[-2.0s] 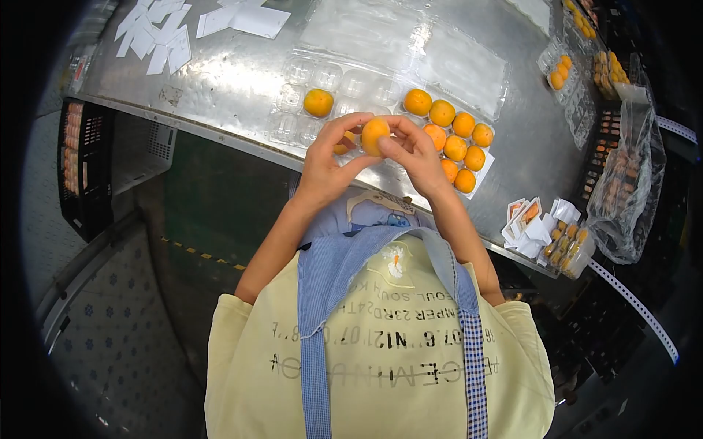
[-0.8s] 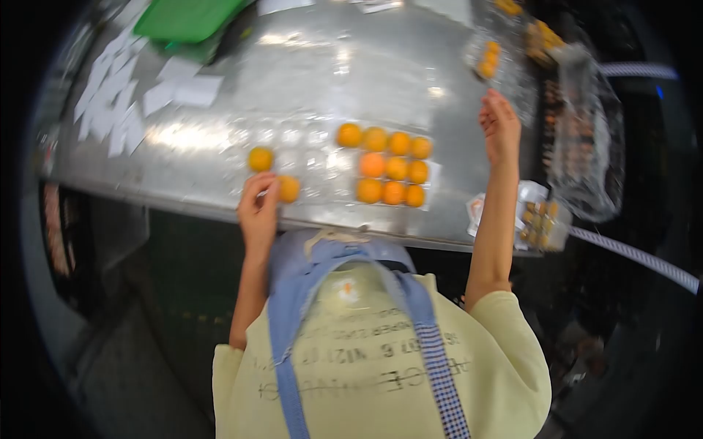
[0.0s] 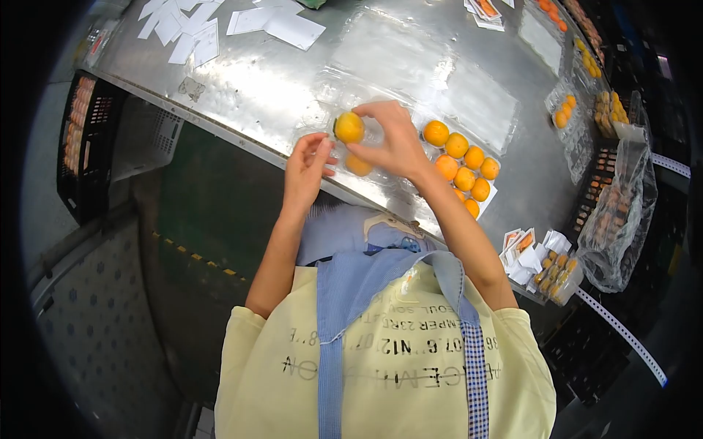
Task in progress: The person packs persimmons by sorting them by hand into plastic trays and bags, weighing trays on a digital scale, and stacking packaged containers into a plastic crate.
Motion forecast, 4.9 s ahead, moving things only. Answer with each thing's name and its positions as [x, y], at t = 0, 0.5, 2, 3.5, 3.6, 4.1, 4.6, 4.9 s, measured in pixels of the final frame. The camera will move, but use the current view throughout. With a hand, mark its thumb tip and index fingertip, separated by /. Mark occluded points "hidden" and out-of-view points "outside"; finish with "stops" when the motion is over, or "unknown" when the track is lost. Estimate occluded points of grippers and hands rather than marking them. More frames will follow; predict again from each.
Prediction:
greenish-yellow persimmon: [348, 127] [374, 154] hidden [437, 187] stops
pale orange persimmon: [358, 164] [358, 164] [358, 164] [431, 157] [432, 158] [440, 162] stops
clear plastic clamshell tray: [373, 99] [373, 99] [373, 99] [373, 99] [373, 99] [370, 89] [312, 151] [207, 195]
left hand: [324, 141]/[331, 137] [377, 174]/[369, 137] [332, 149]/[332, 139] [319, 94]/[314, 81] [325, 81]/[316, 67] [344, 63]/[327, 62] [262, 119]/[268, 112] [161, 208]/[173, 196]
right hand: [356, 145]/[359, 115] [400, 173]/[400, 148] [382, 183]/[393, 156] [434, 171]/[442, 149] [436, 173]/[443, 151] [509, 196]/[514, 188] [470, 178]/[469, 175] [362, 179]/[357, 177]

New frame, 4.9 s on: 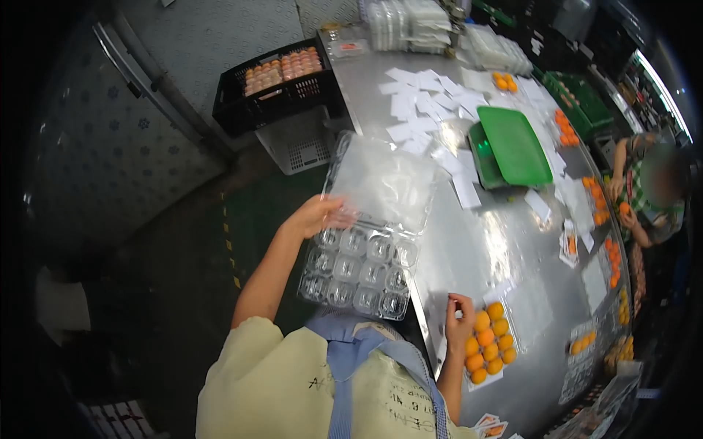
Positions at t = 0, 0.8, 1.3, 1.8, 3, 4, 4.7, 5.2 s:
pale orange persimmon: [481, 320] [481, 320] [481, 320] [481, 320] [481, 320] [481, 320] [481, 320] [496, 312]
clear plastic clamshell tray: [368, 228] [268, 93] [312, 7] outside [414, 23] stops
left hand: [343, 200]/[351, 205] [237, 95]/[244, 95] outside outside [421, 44]/[427, 38] [444, 269]/[448, 272] [460, 323]/[456, 324] [465, 312]/[465, 311]
right hand: [453, 300]/[452, 297] [392, 237]/[403, 221] [395, 237]/[409, 230] [401, 231]/[406, 227] [399, 235]/[407, 232] [407, 257]/[418, 256] [519, 363]/[517, 361] [528, 348]/[524, 348]

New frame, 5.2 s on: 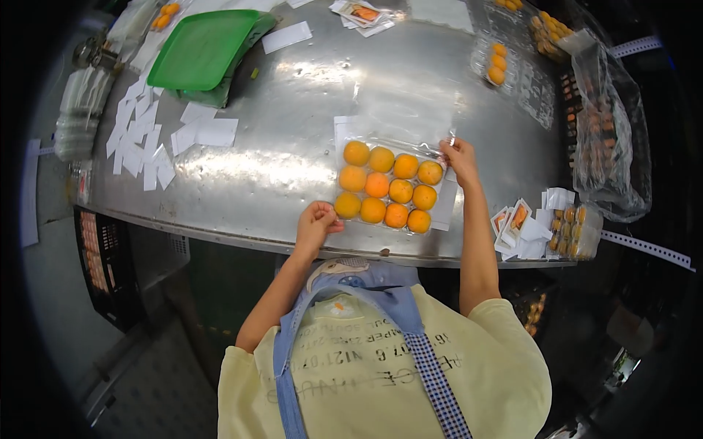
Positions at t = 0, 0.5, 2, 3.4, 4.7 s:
orange persimmon: [372, 210] [251, 146] [152, 82] [149, 80] [134, 198]
greenish-yellow persimmon: [347, 205] [180, 143] [143, 80] [142, 75] [125, 209]
pale orange persimmon: [353, 178] [169, 118] [141, 70] [144, 62] [122, 195]
clear clamshell tray of orange persimmons: [390, 187] [238, 120] [152, 75] [168, 58] [154, 173]
left hand: [333, 211]/[333, 210] [188, 144]/[191, 141] [134, 89]/[137, 84] [146, 72]/[150, 77] [145, 216]/[148, 217]
right hand: [441, 142]/[439, 145] [348, 53]/[352, 59] [237, 18]/[251, 18] [227, 11]/[231, 16] [164, 121]/[171, 116]

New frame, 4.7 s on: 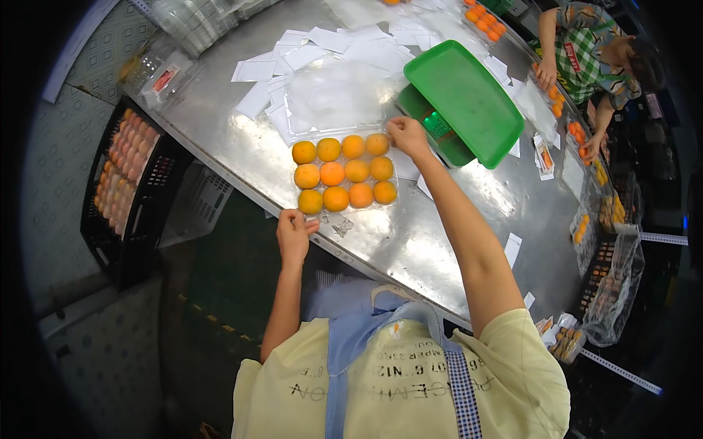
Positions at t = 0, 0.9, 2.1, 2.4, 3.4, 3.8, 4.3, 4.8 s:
greenish-yellow persimmon: [311, 202] [425, 254] stops
pale orange persimmon: [306, 176] [418, 226] stops
clear clamshell tray of orange and greenish persimmons: hidden hidden [474, 421] [474, 421] [480, 424] [499, 433] [524, 382] [526, 305]
left hand: [301, 213]/[301, 214] [439, 260]/[446, 253] [523, 358]/[529, 357] [524, 360]/[528, 354] [523, 358]/[528, 354] [527, 361]/[533, 356] [527, 380]/[527, 370] [507, 306]/[523, 299]
right hand: [388, 125]/[391, 124] [459, 306]/[460, 305] [465, 396]/[466, 394] [481, 420]/[484, 420] [481, 428]/[482, 432] outside [527, 401]/[534, 390] [535, 327]/[543, 322]

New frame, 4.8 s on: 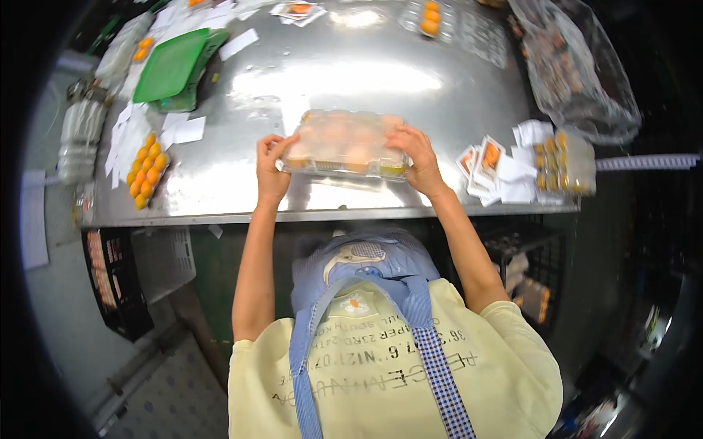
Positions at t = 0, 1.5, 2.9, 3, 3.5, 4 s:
clear clamshell tray of orange and greenish persimmons: [346, 143] [336, 137] [319, 127] [319, 127] [320, 126] [305, 122]
left hand: [294, 163]/[296, 140] [300, 112]/[295, 110] [269, 159]/[270, 156] [270, 158]/[269, 156] [274, 158]/[271, 159] [271, 156]/[263, 152]
right hand: [401, 160]/[390, 144] [358, 160]/[354, 170] [265, 172]/[260, 150] [265, 172]/[260, 149] [257, 156]/[254, 140] [269, 113]/[257, 110]

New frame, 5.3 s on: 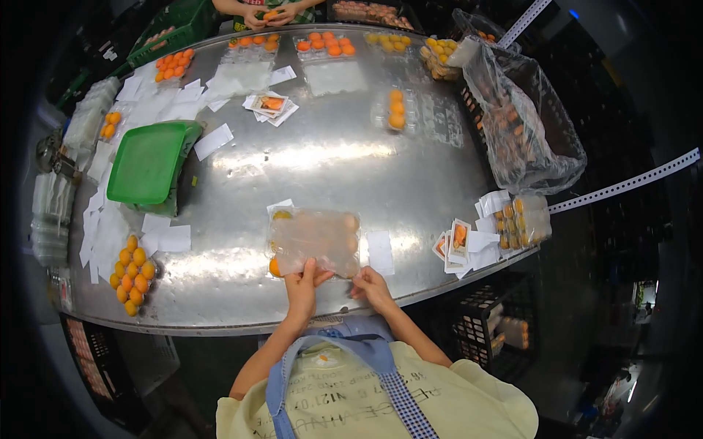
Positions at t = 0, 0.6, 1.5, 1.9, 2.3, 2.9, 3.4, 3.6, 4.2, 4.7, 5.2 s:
clear clamshell tray of orange persimmons: [132, 274] [132, 274] [132, 274] [132, 274] [132, 274] [132, 274] [132, 274] [132, 274] [131, 275] [126, 276] [109, 277]
clear clamshell tray of orange and greenish persimmons: [315, 244] [311, 251] [319, 255] [319, 255] [319, 255] [319, 255] [309, 256] [302, 258] [238, 285] [220, 285] [220, 285]
left hand: [310, 257]/[319, 258] [285, 162]/[295, 169] [226, 310]/[222, 306] [238, 333]/[235, 330] [210, 342]/[208, 340] [122, 312]/[121, 310] [115, 285]/[117, 283] [114, 283]/[117, 282] [112, 278]/[116, 277] [107, 272]/[112, 275] [92, 276]/[96, 277]
right hand: [354, 278]/[355, 278] [358, 278]/[358, 278] [366, 244]/[367, 236] [325, 268]/[323, 263] [330, 281]/[328, 276] [206, 303]/[205, 297] [276, 280]/[271, 272] [273, 280]/[266, 271] [228, 297]/[222, 286] [153, 264]/[157, 263] [134, 266]/[137, 264]

